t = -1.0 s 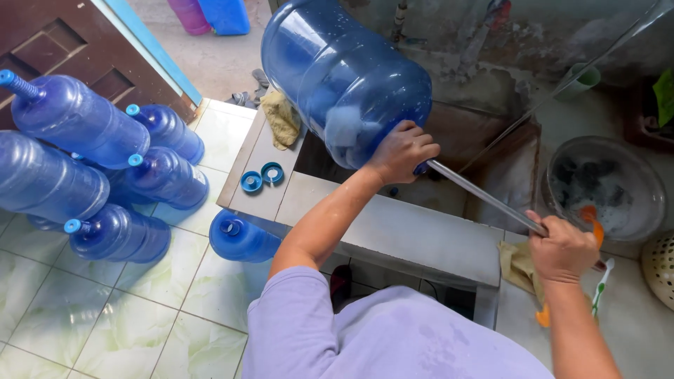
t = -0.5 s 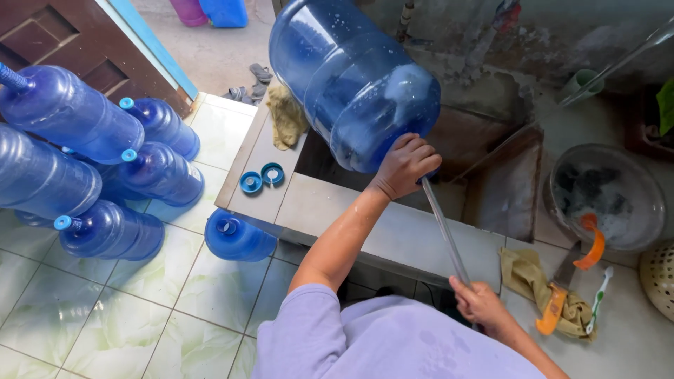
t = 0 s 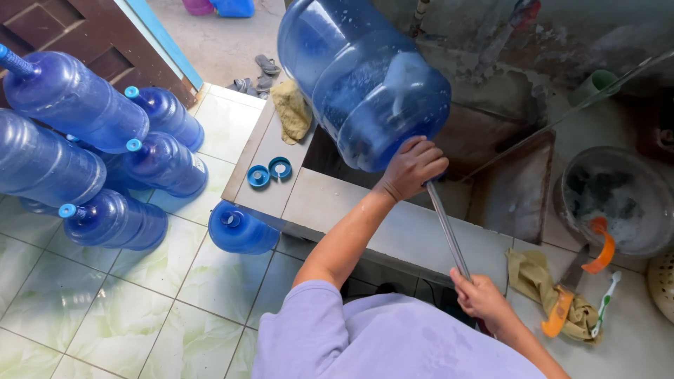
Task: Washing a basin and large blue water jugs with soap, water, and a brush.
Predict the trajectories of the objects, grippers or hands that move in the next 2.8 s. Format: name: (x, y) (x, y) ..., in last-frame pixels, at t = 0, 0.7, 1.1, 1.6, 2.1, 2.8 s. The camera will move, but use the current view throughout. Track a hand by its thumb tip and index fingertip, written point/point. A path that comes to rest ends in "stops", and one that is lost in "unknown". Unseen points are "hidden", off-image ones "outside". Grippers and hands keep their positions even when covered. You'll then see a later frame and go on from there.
bottle brush with long metal handle: (439, 211) (452, 199) (434, 197) (435, 202) (460, 202) (498, 198)
left hand: (436, 174)/(446, 165) (417, 181)/(434, 174) (421, 184)/(435, 181) (429, 185)/(449, 176) (429, 182)/(441, 177) (444, 168)/(451, 154)
right hand: (461, 269)/(473, 292) (473, 248)/(492, 265) (453, 244)/(463, 264) (452, 249)/(467, 268) (501, 244)/(513, 259) (581, 243)/(594, 262)

